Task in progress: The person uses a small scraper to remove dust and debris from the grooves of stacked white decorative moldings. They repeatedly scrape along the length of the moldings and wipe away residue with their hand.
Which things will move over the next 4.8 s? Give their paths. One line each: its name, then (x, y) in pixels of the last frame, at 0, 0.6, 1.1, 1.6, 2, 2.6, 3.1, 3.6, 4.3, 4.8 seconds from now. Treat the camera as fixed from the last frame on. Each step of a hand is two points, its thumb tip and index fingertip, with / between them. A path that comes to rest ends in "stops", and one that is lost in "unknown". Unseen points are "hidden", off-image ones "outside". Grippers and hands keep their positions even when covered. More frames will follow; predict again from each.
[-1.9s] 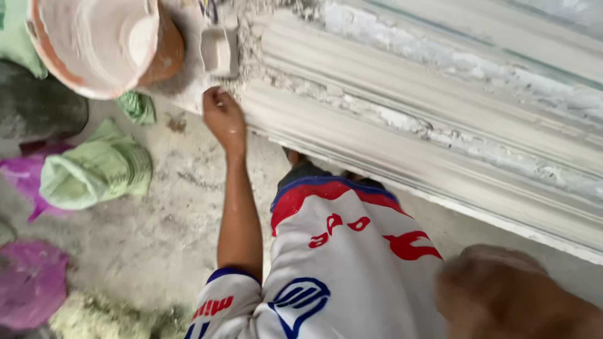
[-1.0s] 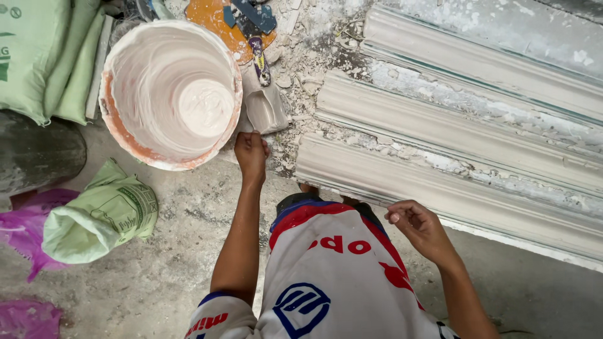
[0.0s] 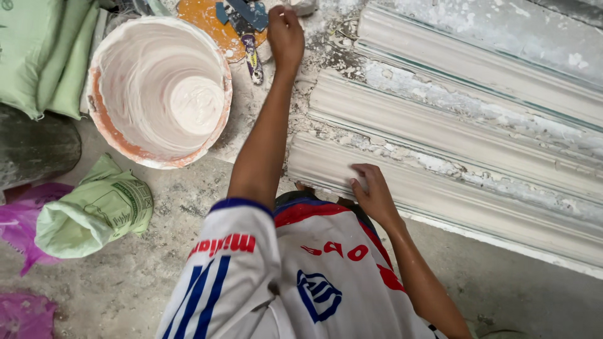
small metal scraper with purple and yellow handle: (249, 45) (245, 57) (258, 155) (254, 179) (240, 204) (266, 178) (275, 175) (272, 168) (278, 166) (271, 171)
left hand: (283, 12)/(284, 13) (253, 65)/(259, 71) (266, 175)/(259, 166) (248, 174)/(255, 174) (244, 199)/(245, 205) (263, 195)/(266, 178) (274, 189)/(275, 181) (271, 180)/(275, 179) (274, 185)/(279, 175) (273, 186)/(273, 176)
right hand: (352, 180)/(350, 169) (354, 180)/(350, 167) (365, 188)/(356, 180) (359, 185)/(351, 180) (297, 172)/(293, 160) (281, 144)/(277, 153) (280, 144)/(273, 146) (280, 143)/(275, 138) (280, 142)/(271, 140) (280, 148)/(275, 145)

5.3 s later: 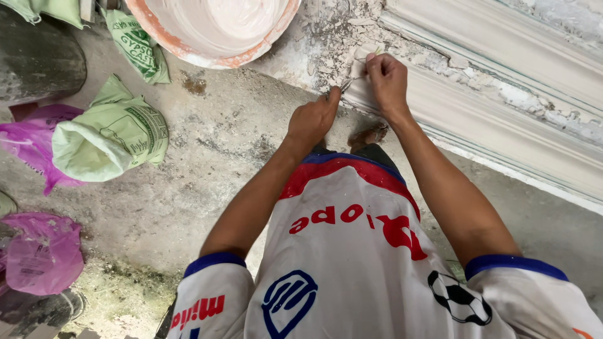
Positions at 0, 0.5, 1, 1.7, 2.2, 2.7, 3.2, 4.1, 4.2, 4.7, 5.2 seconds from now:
small metal scraper with purple and yellow handle: (341, 89) (347, 83) (345, 80) (352, 64) (344, 79) (355, 67) (355, 57) (356, 58) (354, 58) (366, 47) (444, 107)
left hand: (331, 108)/(334, 96) (334, 109)/(339, 94) (331, 97)/(336, 88) (345, 90)/(347, 78) (327, 104)/(336, 84) (356, 88)/(361, 74) (342, 71)/(348, 54) (348, 62)/(344, 62) (345, 68)/(341, 64) (367, 58)/(356, 58) (447, 102)/(407, 89)
right hand: (370, 59)/(365, 71) (377, 60)/(382, 53) (370, 60)/(376, 59) (370, 57)/(375, 57) (380, 66)/(381, 71) (381, 61)/(383, 74) (379, 71)/(378, 75) (377, 86)/(381, 88) (381, 90)/(382, 91) (453, 91)/(458, 100) (457, 134)/(452, 100)

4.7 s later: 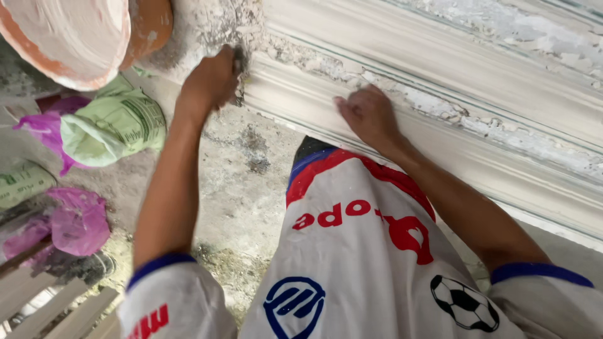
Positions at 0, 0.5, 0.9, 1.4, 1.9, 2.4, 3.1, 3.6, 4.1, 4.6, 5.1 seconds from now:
small metal scraper with purple and yellow handle: (236, 62) (323, 119) (385, 124) (295, 85) (286, 82) (298, 91) (341, 106) (426, 134) (523, 168) outside outside
left hand: (234, 73)/(233, 72) (308, 118)/(288, 101) (370, 127)/(374, 117) (275, 88)/(284, 81) (269, 85)/(273, 74) (275, 94)/(283, 77) (331, 105)/(346, 97) (417, 134)/(439, 125) (519, 184)/(530, 164) outside outside
right hand: (337, 102)/(347, 111) (336, 147)/(330, 112) (399, 142)/(392, 125) (313, 94)/(304, 80) (301, 89)/(293, 75) (309, 100)/(304, 84) (438, 166)/(494, 162) (457, 171)/(528, 182) (560, 213)/outside outside outside

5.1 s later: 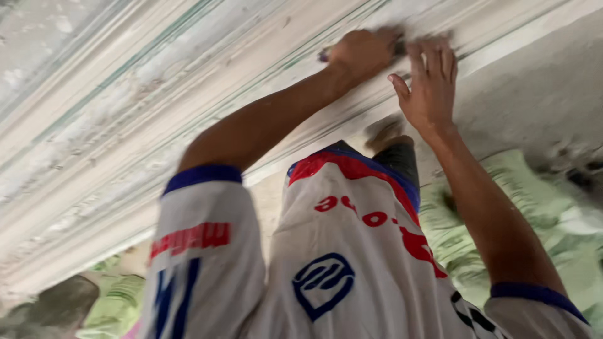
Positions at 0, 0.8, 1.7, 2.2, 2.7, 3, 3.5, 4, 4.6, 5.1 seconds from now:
small metal scraper with purple and yellow handle: (384, 48) outside outside outside outside outside outside outside outside outside
left hand: (373, 55)/(391, 29) outside outside outside outside outside outside outside outside outside
right hand: (388, 74)/(411, 42) outside outside outside outside outside outside outside outside outside

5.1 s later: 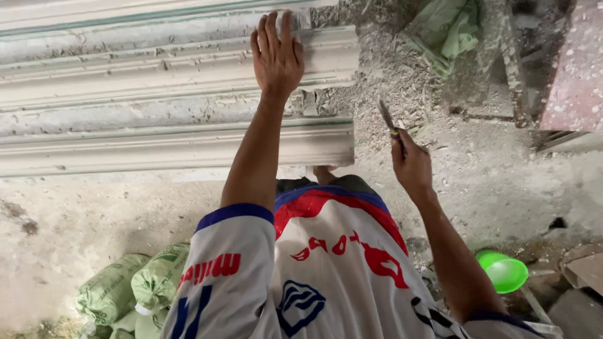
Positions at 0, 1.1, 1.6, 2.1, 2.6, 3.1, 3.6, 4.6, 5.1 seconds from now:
small metal scraper with purple and yellow handle: (391, 126) (374, 79) (385, 50) (360, 90) (318, 139) (204, 174) (233, 163) (273, 163) (268, 168)
left hand: (295, 34)/(285, 8) (294, 41)/(289, 15) (293, 41)/(286, 15) (294, 42)/(285, 18) (322, 172)/(320, 154) (194, 191)/(198, 175) (223, 183)/(231, 177) (259, 183)/(265, 180) (267, 184)/(272, 180)
right hand: (391, 134)/(390, 126) (379, 87)/(379, 81) (388, 62)/(387, 55) (377, 95)/(377, 84) (314, 187)/(320, 159) (335, 161)/(333, 160) (342, 164)/(329, 158) (344, 169)/(325, 161) (363, 167)/(344, 157)

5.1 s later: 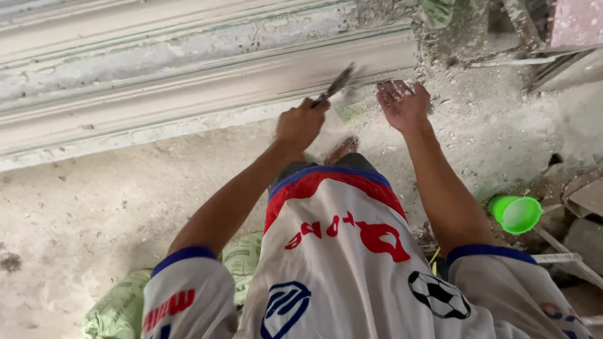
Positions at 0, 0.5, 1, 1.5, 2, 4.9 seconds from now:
small metal scraper with purple and yellow handle: (330, 90) (380, 77) (411, 75) (291, 103) (297, 87) hidden
left hand: (330, 109)/(335, 104) (370, 98)/(368, 93) (393, 99)/(402, 85) (331, 118)/(298, 114) (342, 92)/(308, 95) outside
right hand: (420, 81)/(399, 76) (437, 71)/(452, 53) (466, 31)/(467, 23) (383, 37)/(376, 29) (290, 89)/(307, 85) unknown

